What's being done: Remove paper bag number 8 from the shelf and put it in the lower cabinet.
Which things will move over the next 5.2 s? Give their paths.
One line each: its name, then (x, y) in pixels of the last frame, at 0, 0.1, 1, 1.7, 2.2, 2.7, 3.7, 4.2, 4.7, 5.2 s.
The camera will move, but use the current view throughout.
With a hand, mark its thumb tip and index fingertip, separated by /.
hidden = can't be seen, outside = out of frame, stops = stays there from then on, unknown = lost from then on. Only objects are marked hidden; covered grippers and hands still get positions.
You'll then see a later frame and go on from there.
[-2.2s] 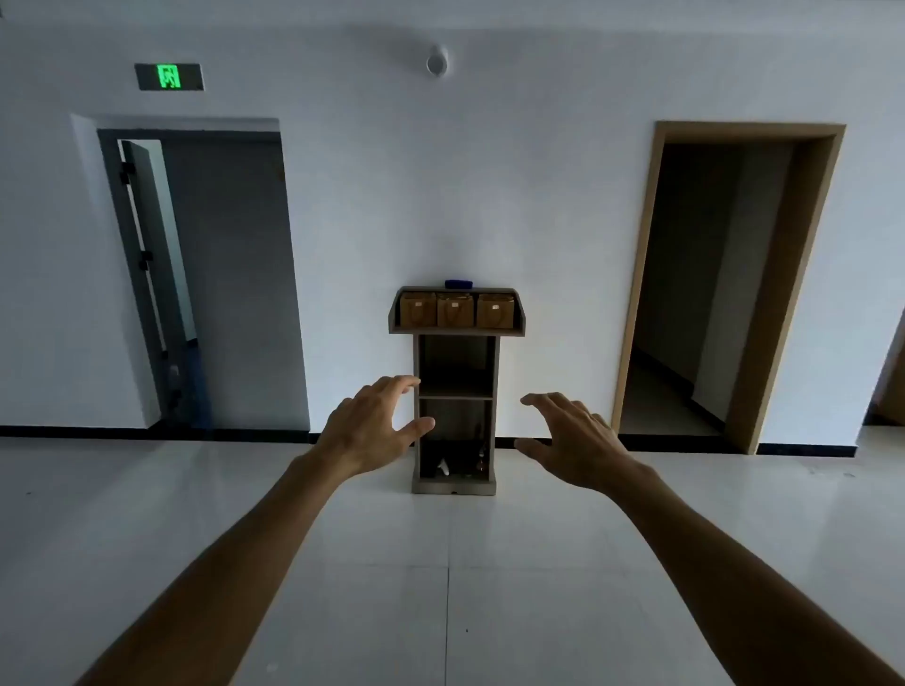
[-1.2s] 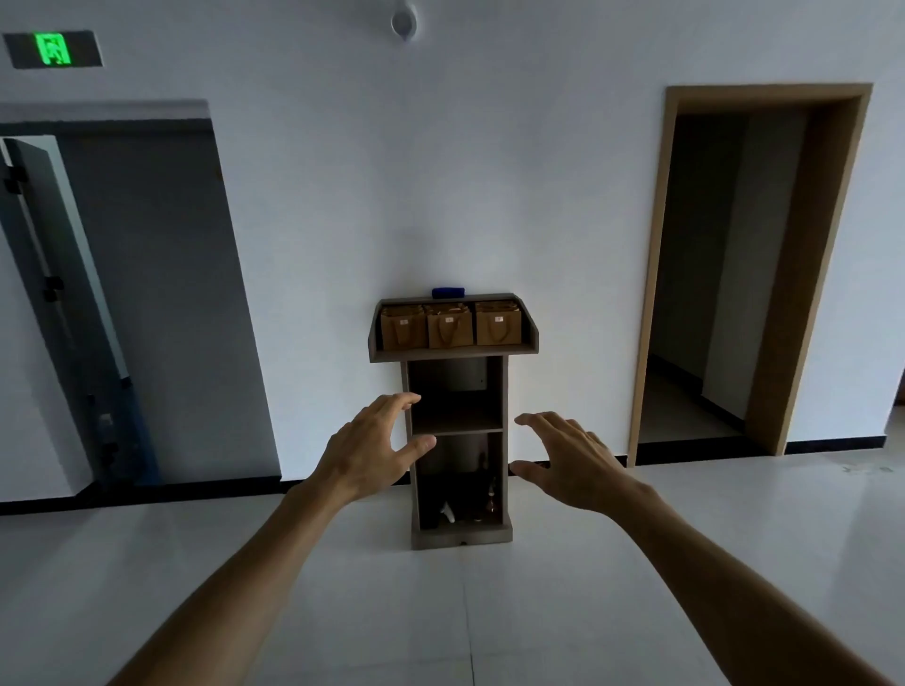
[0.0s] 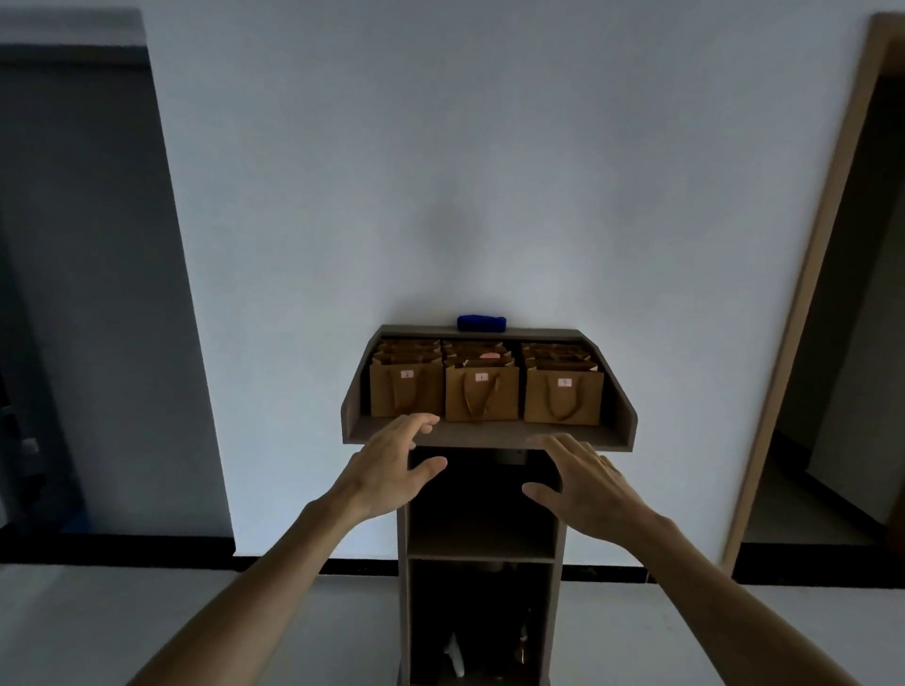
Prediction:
left hand: (445, 455)/(439, 413) (443, 429)/(439, 394) (437, 354)/(436, 341) (396, 359)/(397, 355) (391, 358)/(395, 357) (398, 344)/(398, 339) (400, 346)/(399, 350) (404, 346)/(403, 347) (407, 346)/(406, 351) (406, 348)/(403, 355)
right hand: (522, 485)/(528, 437) (514, 461)/(521, 419) (479, 364)/(479, 347) (436, 352)/(433, 348) (426, 355)/(424, 356) (427, 361)/(423, 362) (422, 353)/(421, 354) (429, 342)/(426, 342) (430, 356)/(425, 358) (422, 349)/(423, 346)

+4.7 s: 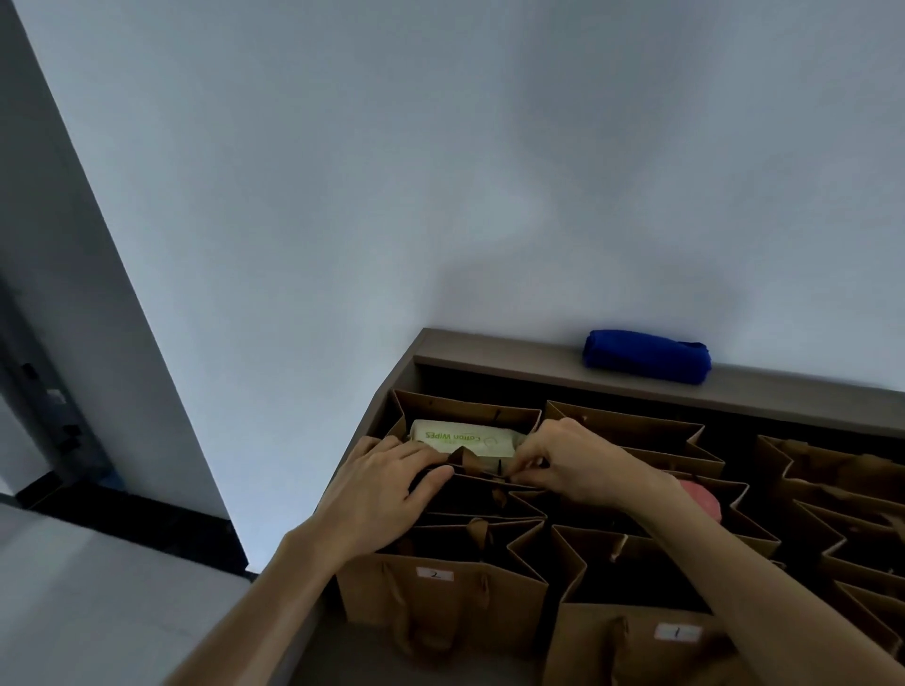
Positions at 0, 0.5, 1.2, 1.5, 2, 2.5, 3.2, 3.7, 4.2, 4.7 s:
brown paper bag labeled 8: (464, 434) (464, 434) (464, 434) (475, 380) (475, 317) (419, 416) outside hidden outside outside
left hand: (447, 468)/(453, 449) (450, 446)/(448, 445) (447, 446)/(443, 448) (442, 429)/(445, 437) (433, 324)/(403, 299) (363, 382)/(416, 369) (451, 519)/(525, 491) outside outside outside
right hand: (514, 473)/(500, 468) (496, 434)/(498, 420) (482, 408)/(482, 420) (510, 355)/(510, 376) (535, 286)/(519, 296) (522, 396)/(516, 353) outside/(876, 573) unknown

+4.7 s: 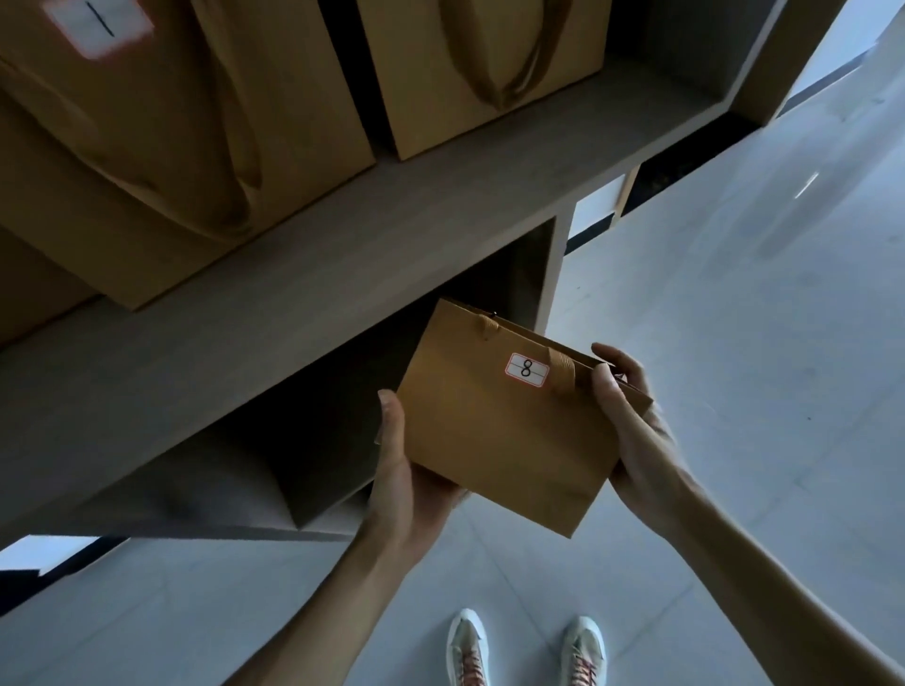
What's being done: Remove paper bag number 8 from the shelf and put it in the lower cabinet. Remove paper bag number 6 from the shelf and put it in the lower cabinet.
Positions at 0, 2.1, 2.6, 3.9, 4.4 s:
brown paper bag labeled 8: (516, 417) (435, 360) (455, 315) (498, 346) (498, 346)
left hand: (400, 394)/(452, 382) (409, 377)/(394, 352) (430, 340)/(423, 315) (431, 205)/(440, 207) unknown
right hand: (598, 373)/(582, 346) (486, 411)/(475, 410) (504, 369)/(496, 349) unknown

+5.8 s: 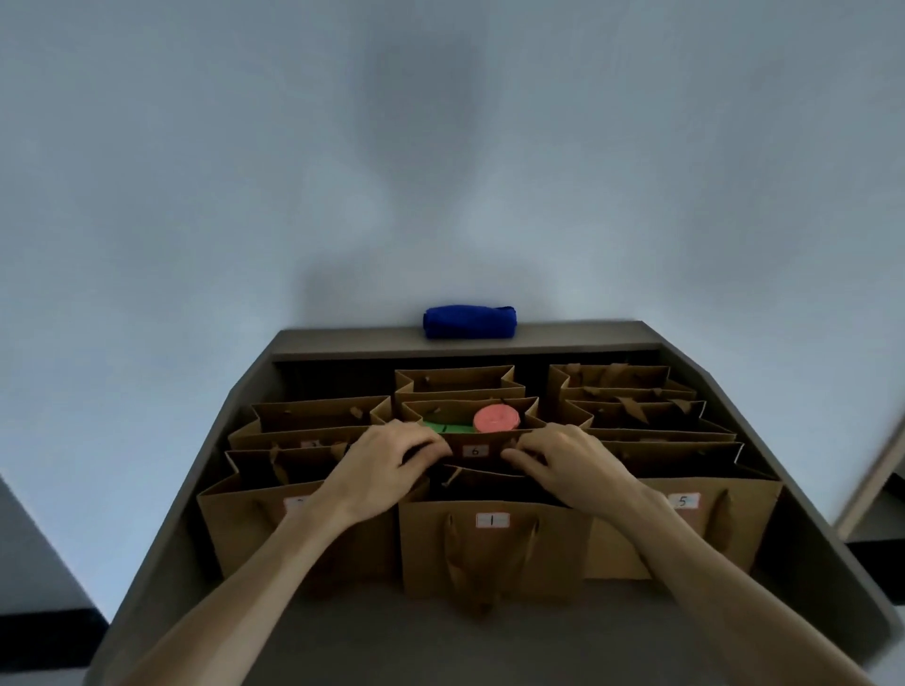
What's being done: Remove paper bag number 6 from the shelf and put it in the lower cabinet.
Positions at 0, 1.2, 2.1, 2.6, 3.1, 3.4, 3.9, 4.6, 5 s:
brown paper bag labeled 6: (474, 431) (474, 431) (464, 435) (465, 416) (490, 345) (472, 330) (430, 352) (394, 473) (484, 619)
left hand: (441, 449)/(451, 441) (441, 430)/(444, 419) (438, 429)/(444, 422) (434, 394)/(423, 365) (403, 353)/(370, 326) (429, 322)/(406, 306) (391, 342)/(361, 322) (345, 478)/(342, 406) (434, 618)/(422, 510)
right hand: (506, 449)/(505, 453) (504, 420)/(478, 409) (498, 450)/(473, 413) (491, 425)/(480, 391) (524, 343)/(533, 306) (520, 322)/(524, 293) (486, 365)/(485, 316) (449, 503)/(480, 434) (557, 684)/(587, 587)

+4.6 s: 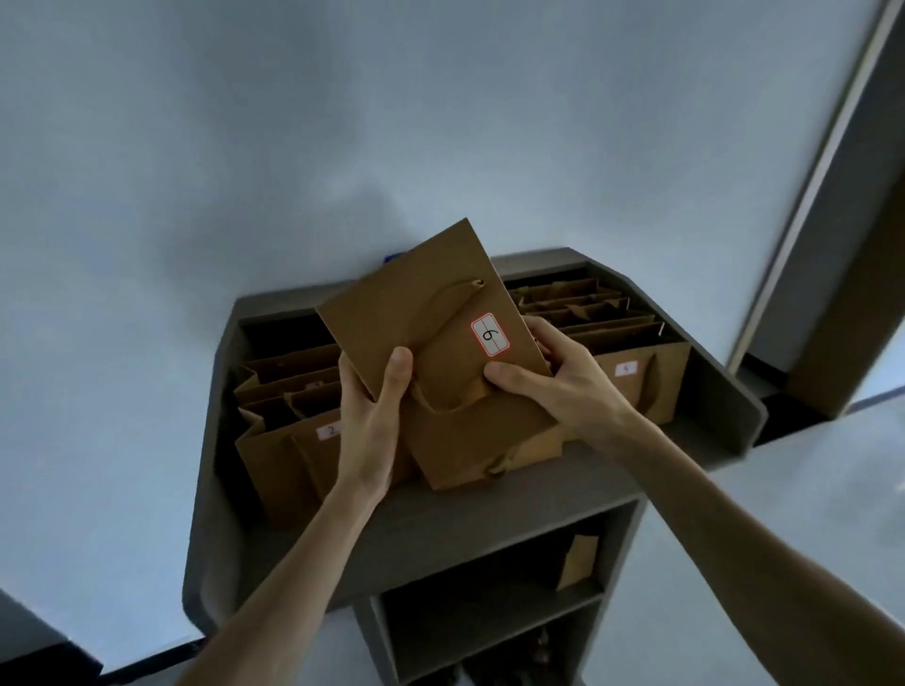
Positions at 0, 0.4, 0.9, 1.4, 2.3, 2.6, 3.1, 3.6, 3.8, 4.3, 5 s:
brown paper bag labeled 6: (440, 355) (531, 433) (662, 573) (613, 653) (496, 572) (502, 566) (509, 560) (517, 553) (524, 564) (547, 577) (547, 577)
left hand: (414, 356)/(369, 324) (501, 436)/(456, 390) (654, 593)/(579, 517) (597, 657)/(568, 617) (469, 568)/(467, 563) (462, 570)/(455, 553) (490, 577)/(491, 557) (493, 565)/(493, 544) (496, 570)/(498, 560) (534, 593)/(536, 587) (542, 449)/(551, 432)
right hand: (489, 365)/(496, 317) (590, 452)/(594, 396) (726, 602)/(707, 550) (652, 676)/(644, 635) (510, 566)/(515, 550) (497, 548)/(509, 524) (521, 548)/(513, 528) (525, 536)/(517, 520) (530, 541)/(523, 527) (582, 570)/(574, 556) (640, 365)/(622, 353)

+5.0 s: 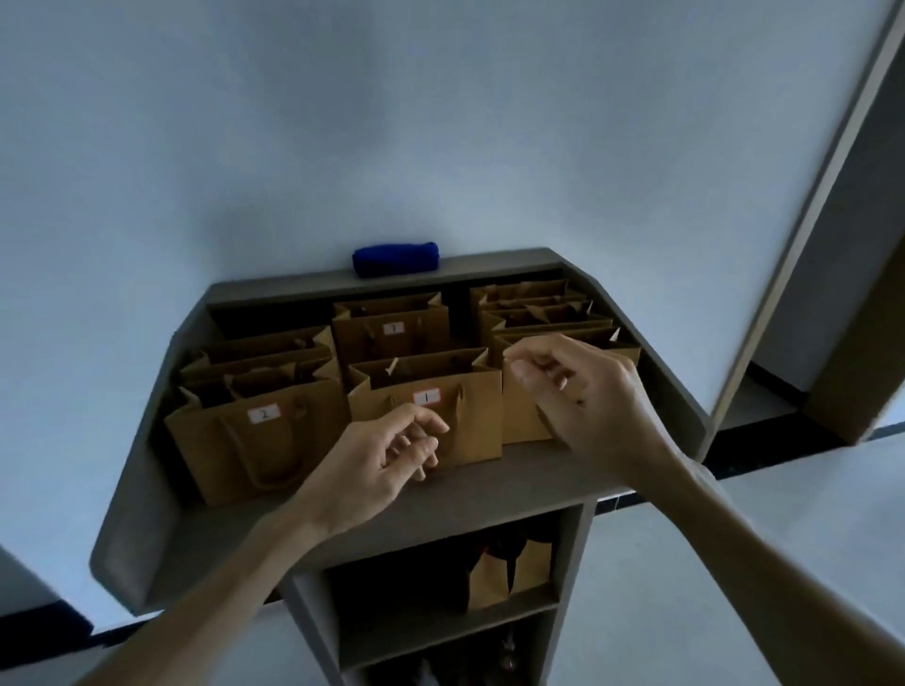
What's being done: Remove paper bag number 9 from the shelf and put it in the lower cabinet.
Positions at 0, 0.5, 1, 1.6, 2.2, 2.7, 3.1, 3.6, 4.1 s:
left hand: (433, 445)/(447, 429) (364, 329)/(375, 321) (374, 333)/(375, 307) (378, 344)/(382, 336) (374, 329)/(381, 324) (515, 339)/(524, 333) (532, 348)/(538, 339) (539, 379)/(554, 373) (514, 327)/(517, 324)
right hand: (523, 367)/(509, 354) (458, 329)/(448, 320) (436, 316)/(428, 314) (430, 327)/(422, 323) (474, 301)/(464, 300) (592, 337)/(587, 338) (582, 328)/(578, 327) (587, 332)/(584, 338) (584, 324)/(583, 332)

